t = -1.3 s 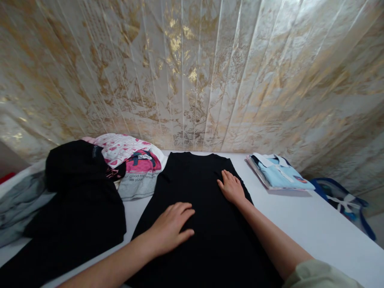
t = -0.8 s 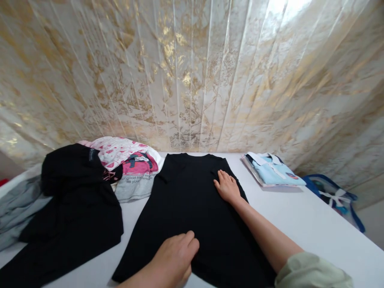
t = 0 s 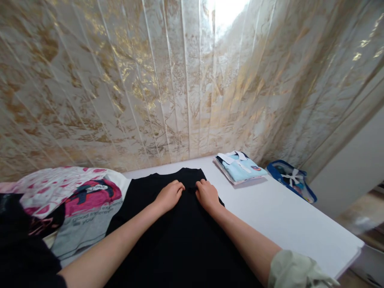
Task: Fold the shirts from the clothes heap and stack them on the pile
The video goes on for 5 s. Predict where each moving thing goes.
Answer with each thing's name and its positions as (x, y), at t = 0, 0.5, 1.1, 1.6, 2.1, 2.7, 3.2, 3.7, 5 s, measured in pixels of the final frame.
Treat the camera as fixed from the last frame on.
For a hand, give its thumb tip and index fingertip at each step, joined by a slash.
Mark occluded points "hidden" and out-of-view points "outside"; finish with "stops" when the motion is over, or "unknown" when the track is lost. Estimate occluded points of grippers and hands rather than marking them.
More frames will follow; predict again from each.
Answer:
black T-shirt: (177, 224) (180, 217) (179, 216) (179, 216) (178, 217) (180, 220) (179, 219) (177, 220) (173, 220)
left hand: (181, 188)/(185, 191) (198, 176)/(203, 172) (198, 174)/(202, 169) (198, 174)/(203, 169) (198, 170)/(201, 171) (199, 171)/(200, 171) (197, 171)/(199, 170) (202, 192)/(205, 192) (215, 200)/(217, 194)
right hand: (198, 189)/(196, 188) (228, 169)/(226, 171) (226, 171)/(223, 171) (217, 170)/(213, 170) (198, 184)/(194, 179) (216, 193)/(210, 186) (218, 189)/(217, 186) (216, 190)/(215, 186) (218, 191)/(215, 191)

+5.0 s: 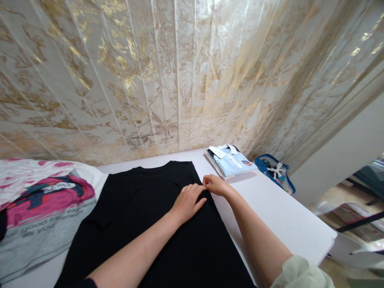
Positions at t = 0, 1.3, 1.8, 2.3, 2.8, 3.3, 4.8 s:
black T-shirt: (157, 220) (161, 231) stops
left hand: (204, 198)/(207, 192) (124, 188)/(118, 180) (126, 189)/(119, 180) (113, 204)/(115, 192) (79, 212)/(85, 209) (120, 188)/(121, 183) (157, 216)/(158, 197)
right hand: (207, 187)/(205, 187) (176, 175)/(184, 167) (175, 177)/(184, 167) (175, 177)/(184, 168) (175, 177)/(183, 168) (174, 177)/(183, 168) (177, 181)/(181, 171)

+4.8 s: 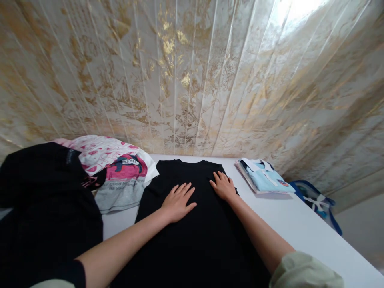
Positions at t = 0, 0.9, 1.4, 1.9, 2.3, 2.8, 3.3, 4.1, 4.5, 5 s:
left hand: (196, 204)/(196, 189) (195, 204)/(195, 190) (195, 205)/(195, 190) (190, 214)/(191, 198) (171, 242)/(175, 218) (171, 200)/(166, 185) (170, 202)/(166, 186) (169, 202)/(165, 186) (174, 194)/(175, 184) (210, 178)/(213, 179)
right hand: (211, 181)/(214, 173) (186, 172)/(189, 164) (196, 183)/(196, 174) (225, 244)/(220, 221) (247, 261)/(242, 233) (223, 193)/(224, 182) (220, 193)/(222, 183) (232, 188)/(235, 187) stops

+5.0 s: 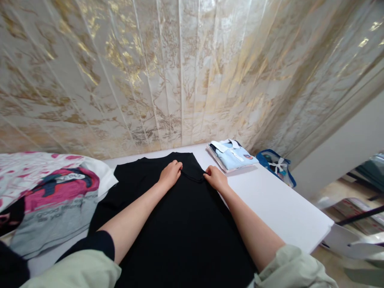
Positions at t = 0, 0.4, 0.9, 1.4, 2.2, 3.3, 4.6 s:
black T-shirt: (165, 214) (165, 211) (167, 210) (169, 209) (163, 211) (156, 220) (146, 235)
left hand: (179, 171)/(182, 171) (174, 171)/(177, 171) (199, 168)/(200, 166) (191, 169)/(191, 162) (169, 167)/(175, 167) (169, 175)/(174, 171) (167, 175)/(171, 171)
right hand: (205, 175)/(207, 174) (207, 175)/(207, 174) (205, 174)/(207, 174) (204, 175)/(207, 174) (200, 173)/(203, 175) (182, 203)/(181, 195) (183, 255)/(180, 257)

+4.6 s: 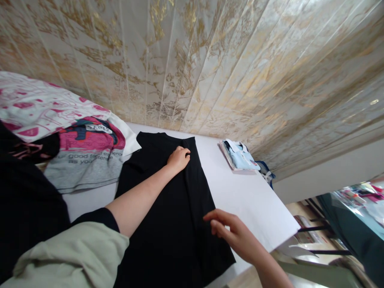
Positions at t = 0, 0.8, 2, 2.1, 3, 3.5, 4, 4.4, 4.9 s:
black T-shirt: (169, 200) (169, 198) (167, 201) (167, 201) (166, 201) (162, 197) (162, 200) (161, 202) (168, 199)
left hand: (188, 156)/(190, 153) (198, 171)/(193, 156) (193, 165)/(193, 157) (194, 167)/(194, 158) (124, 169)/(121, 168) (125, 168)/(124, 168) (144, 173)/(148, 171) (131, 171)/(129, 168) (150, 174)/(152, 171)
right hand: (212, 220)/(204, 222) (191, 150)/(191, 145) (209, 241)/(207, 215) (210, 245)/(208, 220) (174, 178)/(170, 175) (136, 160)/(139, 162) (145, 162)/(144, 163) (137, 162)/(137, 163) (156, 153)/(155, 152)

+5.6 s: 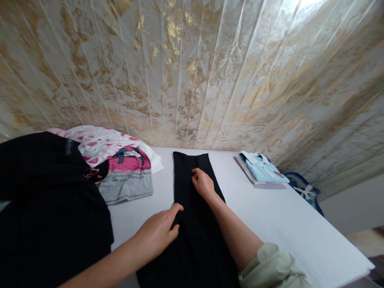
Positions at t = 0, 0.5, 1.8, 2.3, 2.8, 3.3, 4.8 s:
black T-shirt: (195, 214) (199, 214) (204, 224) (203, 220) (195, 201) (199, 200) (199, 200)
left hand: (177, 226)/(185, 212) (189, 227)/(191, 230) (191, 233)/(186, 237) (191, 188)/(191, 181) (186, 171)/(188, 166) (196, 212)/(195, 214) (188, 236)/(194, 240)
right hand: (195, 178)/(192, 172) (198, 177)/(194, 173) (220, 256)/(207, 228) (206, 194)/(204, 182) (199, 175)/(199, 166) (203, 188)/(199, 178) (200, 195)/(196, 184)

